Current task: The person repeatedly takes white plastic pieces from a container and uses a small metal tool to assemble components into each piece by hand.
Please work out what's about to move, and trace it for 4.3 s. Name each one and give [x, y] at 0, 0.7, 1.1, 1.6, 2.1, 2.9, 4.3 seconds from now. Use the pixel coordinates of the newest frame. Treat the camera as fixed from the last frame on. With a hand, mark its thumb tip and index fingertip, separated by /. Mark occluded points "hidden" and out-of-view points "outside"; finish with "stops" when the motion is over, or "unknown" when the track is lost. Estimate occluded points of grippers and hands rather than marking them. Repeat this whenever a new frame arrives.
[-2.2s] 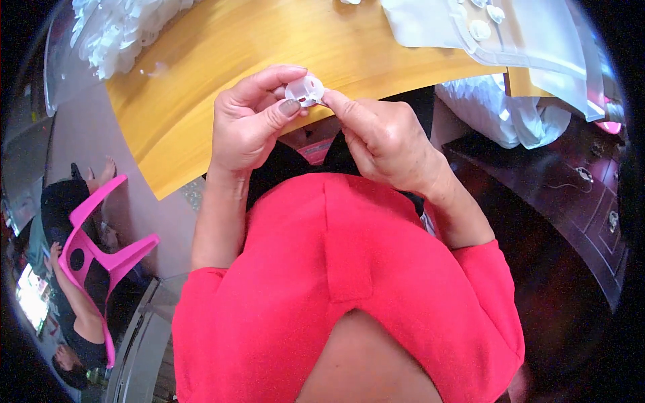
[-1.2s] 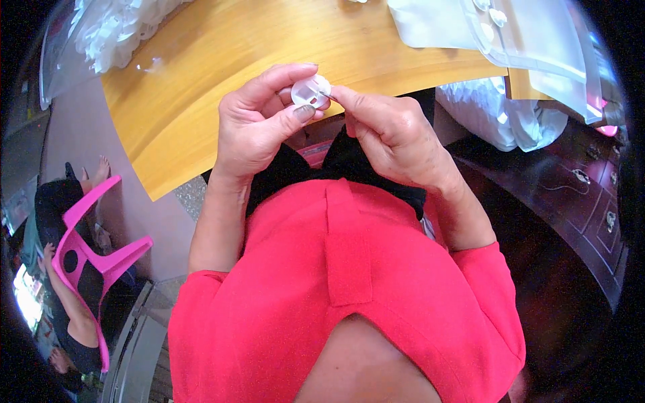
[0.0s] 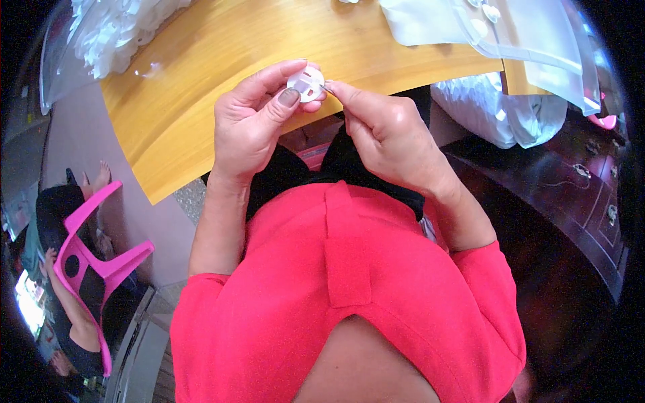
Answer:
small metal tool: [326, 88] [326, 88] [328, 92] [327, 104] [330, 99] [332, 108] [327, 97]
round white plastic piece: [306, 85] [311, 87] [314, 91] [320, 105] [312, 93] [322, 105] [309, 85]
left hand: [297, 95]/[304, 65] [302, 97]/[307, 67] [308, 102]/[312, 72] [315, 114]/[326, 93] [303, 103]/[307, 73] [319, 120]/[324, 95] [309, 103]/[301, 68]
right hand: [354, 111]/[328, 86] [355, 116]/[333, 85] [356, 122]/[334, 87] [360, 129]/[345, 111] [359, 125]/[347, 106] [348, 130]/[348, 139] [332, 117]/[317, 120]

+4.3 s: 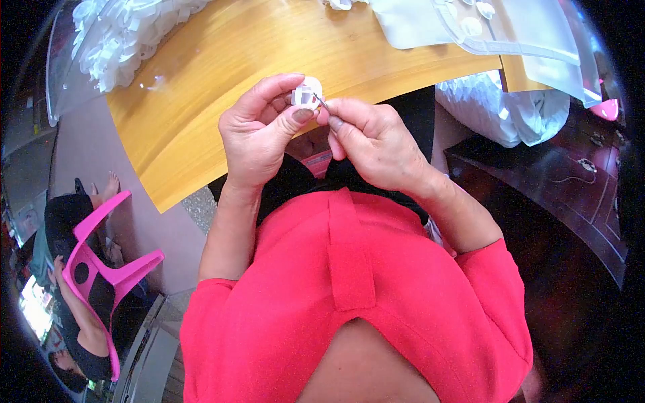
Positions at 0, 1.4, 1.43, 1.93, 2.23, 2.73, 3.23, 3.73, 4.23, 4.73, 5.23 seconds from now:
small metal tool: [324, 105] [322, 108] [322, 109] [321, 112] [323, 121] [321, 120] [319, 118] [323, 125] [324, 111] [326, 97] [330, 89]
round white plastic piece: [306, 94] [317, 101] [317, 101] [312, 104] [321, 113] [330, 113] [313, 110] [318, 117] [317, 117] hidden hidden
left hand: [307, 111]/[298, 78] [313, 114]/[311, 94] [312, 112]/[310, 92] [295, 104]/[308, 85] [311, 112]/[320, 99] [322, 118]/[328, 104] [297, 99]/[305, 92] [308, 112]/[314, 103] [312, 109]/[311, 103] unknown
right hand: [330, 124]/[316, 127] [350, 136]/[348, 117] [351, 137]/[348, 117] [348, 133]/[340, 123] [350, 139]/[349, 133] [349, 148]/[348, 132] [350, 144]/[339, 127] [352, 146]/[345, 134] [343, 151]/[343, 139] [348, 123]/[353, 115] [350, 114]/[352, 106]

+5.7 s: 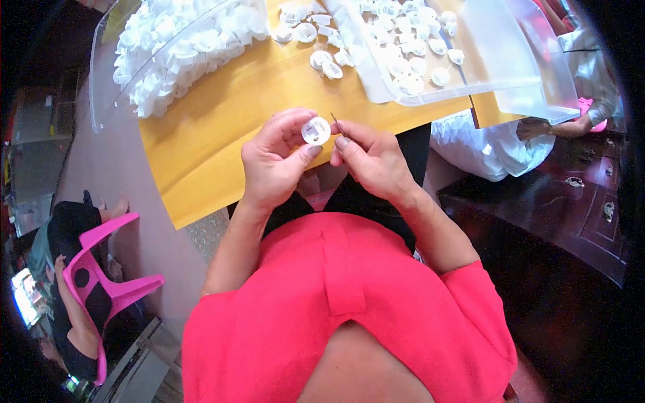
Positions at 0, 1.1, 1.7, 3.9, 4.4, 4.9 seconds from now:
small metal tool: [338, 125] [312, 166] [317, 170] [311, 192] stops
round white plastic piece: [315, 131] [296, 155] [299, 157] [304, 196] [291, 192] [301, 194]
left hand: [317, 146]/[312, 118] [281, 164]/[286, 140] [285, 162]/[293, 141] [303, 203]/[307, 182] [285, 197]/[289, 175] [300, 202]/[300, 182]
right hand: [341, 145]/[330, 144] [328, 177]/[310, 152] [331, 180]/[314, 162] [327, 211]/[327, 201] [336, 210]/[330, 200] [331, 204]/[329, 200]

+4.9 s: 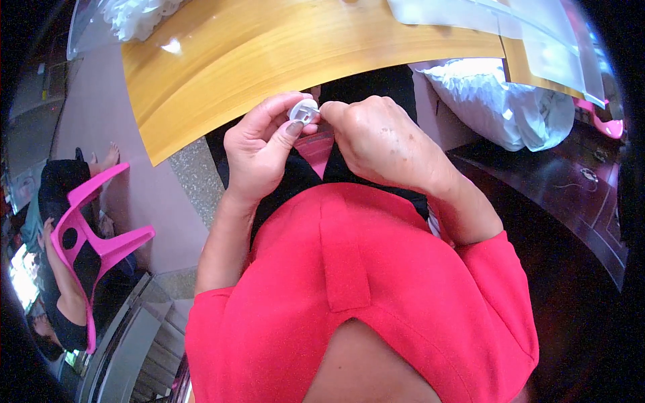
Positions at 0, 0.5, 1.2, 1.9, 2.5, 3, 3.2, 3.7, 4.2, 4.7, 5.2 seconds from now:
small metal tool: [316, 113] [309, 111] [304, 105] [309, 118] [318, 122] [310, 121] [308, 126] [312, 130] [310, 119] [308, 106] [306, 93]
round white plastic piece: [303, 113] [298, 108] [288, 99] [300, 111] [310, 120] [297, 117] [301, 119] [308, 125] [307, 127] [276, 118] hidden
left hand: [301, 124]/[304, 98] [293, 117]/[294, 94] [285, 113]/[281, 87] [303, 123]/[299, 101] [306, 125]/[308, 110] [281, 115]/[294, 102] [290, 118]/[298, 107] [303, 124]/[307, 115] [297, 118]/[305, 113] [252, 111]/[269, 97] unknown
right hand: [342, 130]/[339, 125] [332, 130]/[329, 127] [317, 121]/[314, 130] [338, 141]/[334, 129] [346, 144]/[342, 131] [343, 140]/[336, 130] [343, 144]/[336, 131] [338, 149]/[337, 137] [333, 147]/[333, 138] unknown

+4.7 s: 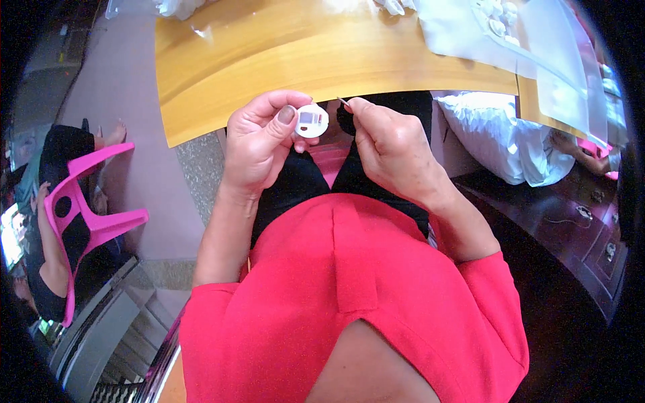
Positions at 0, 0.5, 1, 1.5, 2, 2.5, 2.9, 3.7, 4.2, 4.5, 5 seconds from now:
small metal tool: [341, 116] [341, 103] [338, 99] [345, 93] [353, 95] [367, 86] [372, 89] [327, 128] [330, 129] stops
round white plastic piece: [394, 7] [394, 7] [394, 7] [394, 5] [395, 2] [353, 114] [353, 108] [315, 121] [317, 123] stops

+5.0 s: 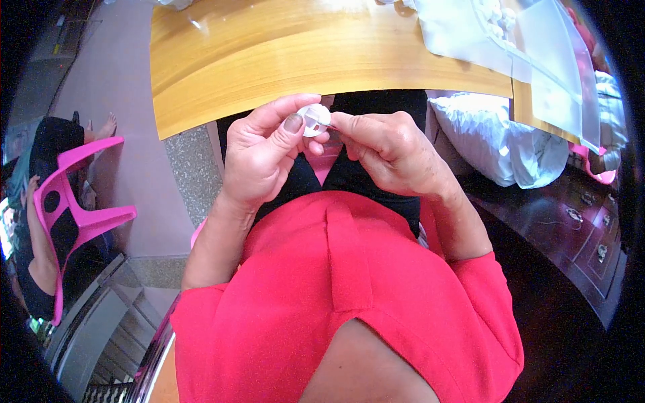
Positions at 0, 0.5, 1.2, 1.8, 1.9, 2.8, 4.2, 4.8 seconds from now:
round white plastic piece: [313, 120] [316, 118] [320, 116] [329, 133] [330, 133] [340, 125] [317, 114] [318, 118]
left hand: [296, 119]/[315, 97] [299, 122]/[314, 100] [303, 116]/[312, 98] [313, 131]/[323, 112] [314, 132]/[324, 114] [311, 130]/[322, 108] [307, 123]/[308, 97] [312, 129]/[313, 104]
right hand: [356, 144]/[334, 129] [347, 141]/[333, 141] [339, 141]/[345, 126] [348, 153]/[344, 139] [349, 154]/[343, 141] [353, 149]/[354, 137] [334, 133]/[327, 143] [335, 147]/[341, 142]

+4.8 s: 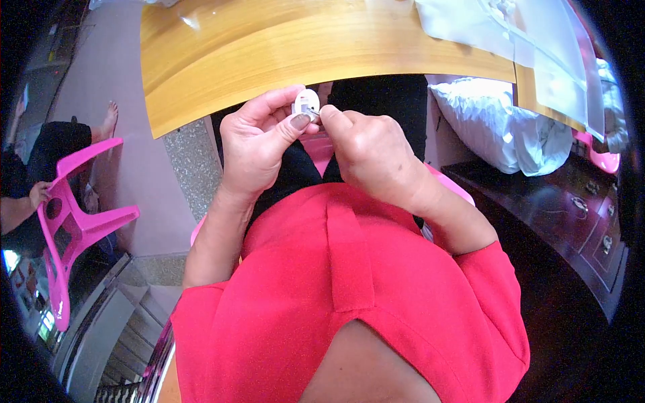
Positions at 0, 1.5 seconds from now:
round white plastic piece: [306, 106] [314, 121]
left hand: [306, 119]/[306, 93] [314, 119]/[319, 108]
right hand: [331, 136]/[338, 131] [340, 151]/[339, 136]

